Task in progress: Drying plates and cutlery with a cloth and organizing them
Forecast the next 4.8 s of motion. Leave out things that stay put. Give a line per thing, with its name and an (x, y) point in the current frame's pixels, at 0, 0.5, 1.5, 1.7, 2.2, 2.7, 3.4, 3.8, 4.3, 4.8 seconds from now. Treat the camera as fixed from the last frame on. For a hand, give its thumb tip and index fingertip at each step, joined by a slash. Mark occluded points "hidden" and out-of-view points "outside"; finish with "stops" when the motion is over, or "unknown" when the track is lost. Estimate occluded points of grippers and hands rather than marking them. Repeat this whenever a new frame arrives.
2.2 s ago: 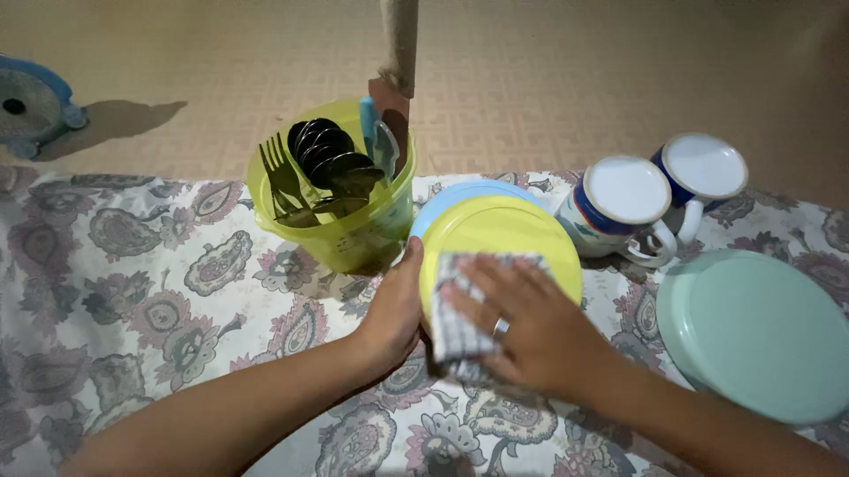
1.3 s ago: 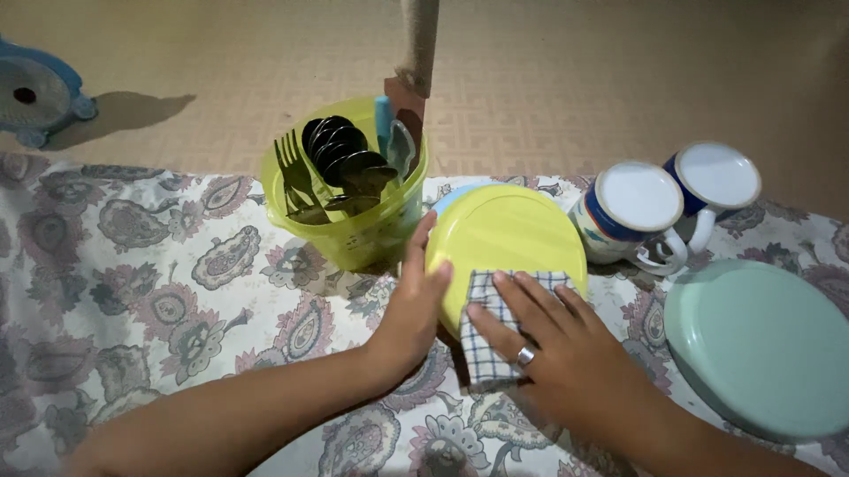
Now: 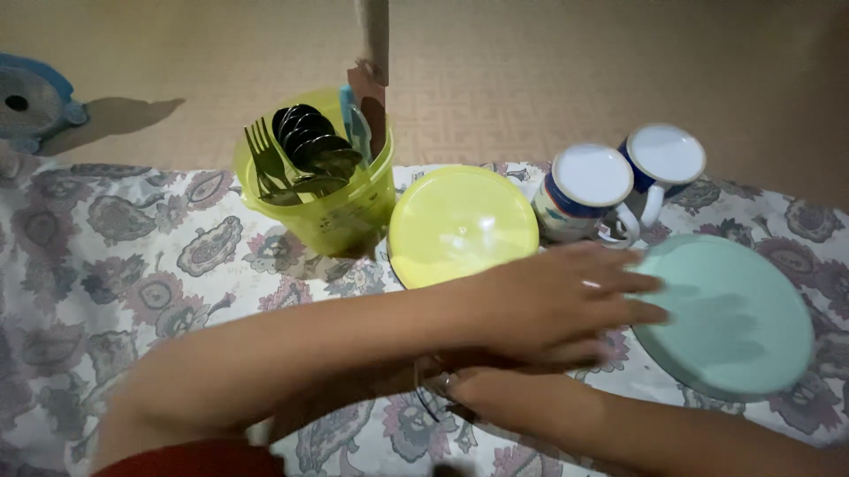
checkered dish cloth: (435, 391) (440, 399) (441, 386) (439, 391) (450, 249) (441, 255) (511, 232) (436, 294) (460, 230) (474, 222)
mint green plastic plate: (720, 315) (733, 325) (640, 175) (517, 220) (477, 234) (492, 272) (476, 241) (461, 223) (477, 270) (484, 272)
left hand: (606, 358)/(665, 318) (673, 379)/(743, 370) (519, 166)/(559, 159) (398, 171)/(465, 186) (383, 192)/(444, 207) (406, 219)/(450, 219) (376, 212)/(425, 220) (366, 202)/(414, 213) (387, 221)/(428, 227) (399, 218)/(439, 244)
right hand: (433, 387)/(424, 377) (447, 397)/(444, 377) (450, 429)/(430, 415) (438, 458)/(435, 440) (465, 303)/(444, 253) (456, 290)/(416, 260) (523, 270)/(521, 228) (451, 324)/(429, 288) (476, 264)/(453, 224) (490, 255)/(468, 210)

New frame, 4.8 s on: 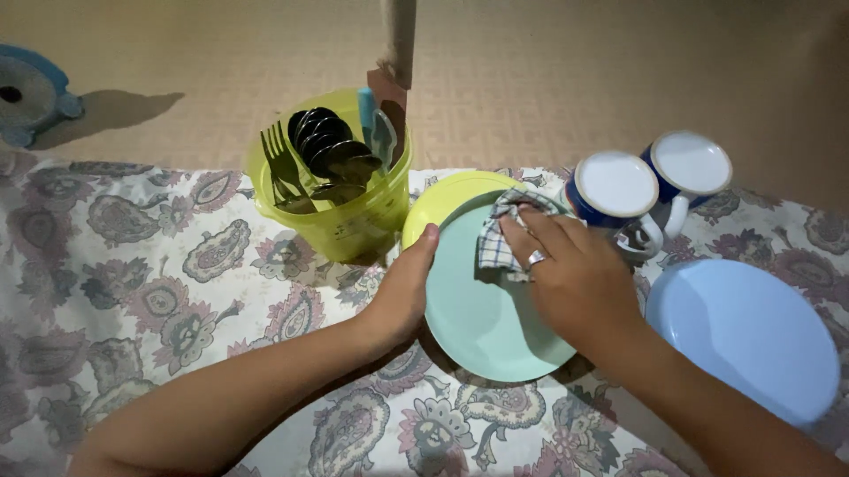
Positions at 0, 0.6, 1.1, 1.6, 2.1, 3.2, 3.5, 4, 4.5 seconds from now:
checkered dish cloth: (511, 236) (534, 337) (480, 301) (537, 244) (477, 309) (605, 220) (482, 299) (496, 295) (619, 244)
mint green plastic plate: (515, 285) (510, 286) (523, 288) (529, 277) (499, 218) (513, 220) (521, 262) (538, 318) (508, 222)
left hand: (429, 230)/(467, 255) (422, 228)/(463, 242) (433, 233)/(471, 253) (430, 232)/(476, 247) (388, 211)/(449, 212) (387, 196)/(459, 196) (420, 220)/(476, 237) (464, 260)/(496, 266) (371, 200)/(442, 199)
right hand: (527, 270)/(505, 223) (564, 370)/(539, 351) (483, 338)/(447, 301) (542, 294)/(529, 222) (473, 350)/(440, 316) (602, 237)/(632, 172) (479, 341)/(441, 303) (476, 350)/(458, 289) (590, 262)/(626, 176)

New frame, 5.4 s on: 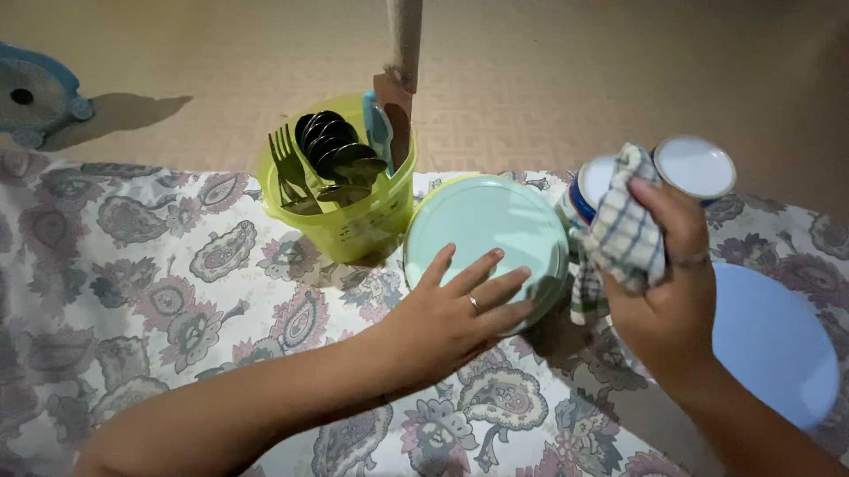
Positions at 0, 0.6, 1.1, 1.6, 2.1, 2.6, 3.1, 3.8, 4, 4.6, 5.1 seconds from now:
checkered dish cloth: (618, 232) (505, 358) (527, 378) (529, 387) (531, 374) (510, 226) (456, 267) (458, 283) (463, 256) (455, 284) (529, 241)
mint green plastic plate: (487, 254) (492, 249) (431, 176) stops
light blue plastic plate: (749, 344) (749, 344) (756, 367) (817, 328) (538, 252) (498, 257) (499, 258) (499, 264) (499, 273) (496, 261) (493, 266)
left hand: (495, 347)/(528, 302) (494, 336)/(527, 284) (696, 392)/(768, 358) (723, 339)/(742, 305) (419, 195)/(485, 212) (413, 227)/(452, 232) (415, 224)/(459, 229) (422, 224)/(465, 232) (424, 231)/(464, 251) (410, 220)/(456, 239) (410, 222)/(453, 239)
right hand: (598, 260)/(632, 195) (493, 387)/(484, 386) (495, 417)/(488, 417) (498, 449)/(482, 440) (524, 399)/(552, 398) (529, 267)/(508, 208) (464, 312)/(430, 274) (464, 317)/(435, 291) (467, 297)/(454, 246) (470, 325)/(428, 286) (545, 263)/(508, 226)

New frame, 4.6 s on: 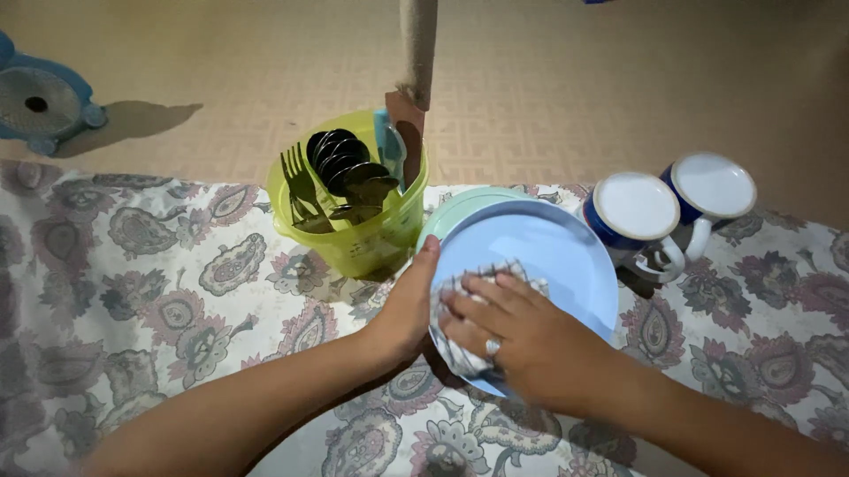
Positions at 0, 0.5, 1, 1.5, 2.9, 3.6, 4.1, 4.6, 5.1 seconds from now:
checkered dish cloth: (475, 311) (550, 266) (487, 280) (505, 343) (509, 300) (483, 331) (491, 316) (543, 245) (531, 250)
light blue plastic plate: (524, 297) (520, 301) (527, 309) (520, 244) (528, 219) (551, 279) (550, 280) (516, 265) (494, 269)
left hand: (427, 242)/(473, 261) (426, 245)/(470, 261) (437, 252)/(478, 271) (403, 240)/(451, 226) (422, 234)/(466, 231) (451, 268)/(486, 267) (454, 265)/(494, 274) (420, 238)/(457, 233) (437, 272)/(418, 225)
right hand: (490, 354)/(448, 314) (567, 288)/(528, 250) (488, 323)/(470, 264) (533, 375)/(523, 311) (500, 333)/(514, 264) (476, 366)/(456, 315) (487, 356)/(482, 286) (535, 291)/(543, 206) (527, 290)/(514, 240)

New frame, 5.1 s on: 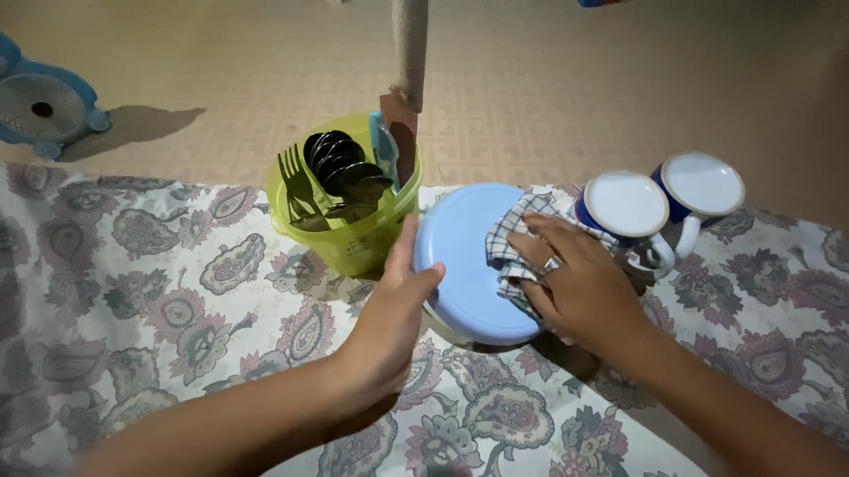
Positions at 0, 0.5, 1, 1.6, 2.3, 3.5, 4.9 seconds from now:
checkered dish cloth: (531, 245) (524, 248) (569, 298) (501, 283) (542, 326) outside (491, 364)
light blue plastic plate: (494, 264) (491, 266) (508, 268) (514, 283) (545, 311) (823, 317) (731, 316)
left hand: (437, 266)/(418, 220) (443, 280)/(425, 238) (431, 279)/(412, 253) (433, 283)/(414, 250) (467, 305)/(455, 248) (770, 443)/(724, 335) (392, 297)/(278, 208)
right hand: (526, 284)/(513, 235) (504, 292)/(503, 238) (588, 278)/(550, 233) (489, 359)/(470, 274) (544, 392)/(511, 309) outside (519, 408)/(472, 349)

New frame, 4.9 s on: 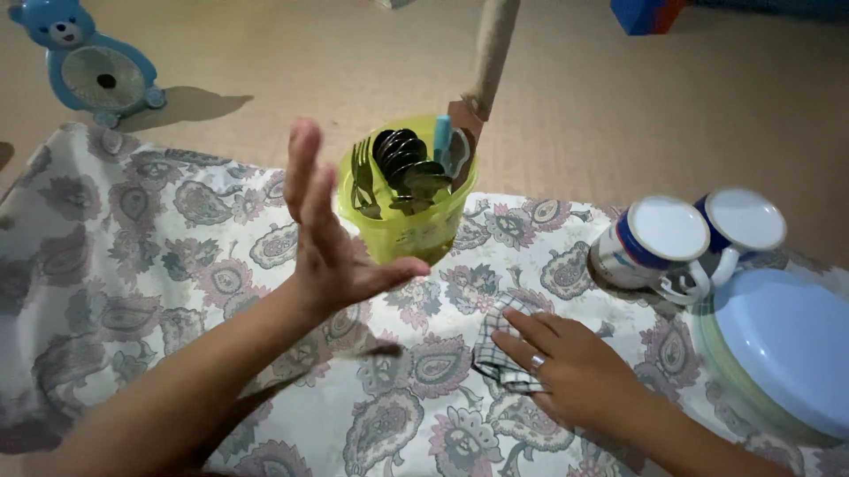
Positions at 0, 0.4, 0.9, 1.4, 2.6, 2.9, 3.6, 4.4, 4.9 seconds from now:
checkered dish cloth: (511, 347) (528, 337) stops
yellow-green cutlery container: (405, 192) (386, 187) (393, 191) (391, 186) (385, 188) (391, 185) stops
large pink-bladed knife: (471, 109) (471, 109) (463, 86) (634, 272) (588, 297) stops
small teal-handled knife: (442, 143) (442, 143) (442, 143) (442, 143) (442, 143) (442, 143) (506, 127) (577, 281) (576, 274)
left hand: (428, 267)/(341, 170) (387, 247)/(361, 188) (386, 248)/(371, 203) (382, 247)/(371, 202) (380, 247)/(368, 198) (382, 244)/(371, 197) (384, 246)/(371, 200) (389, 252)/(374, 207) (390, 256)/(380, 208)
right hand: (535, 391)/(493, 331) (522, 267)/(521, 200) (470, 38)/(476, 38) (685, 336)/(682, 322) (433, 148)/(417, 120) (433, 131)/(426, 101) (570, 93)/(585, 79) (627, 360)/(618, 339) (558, 379)/(518, 328)

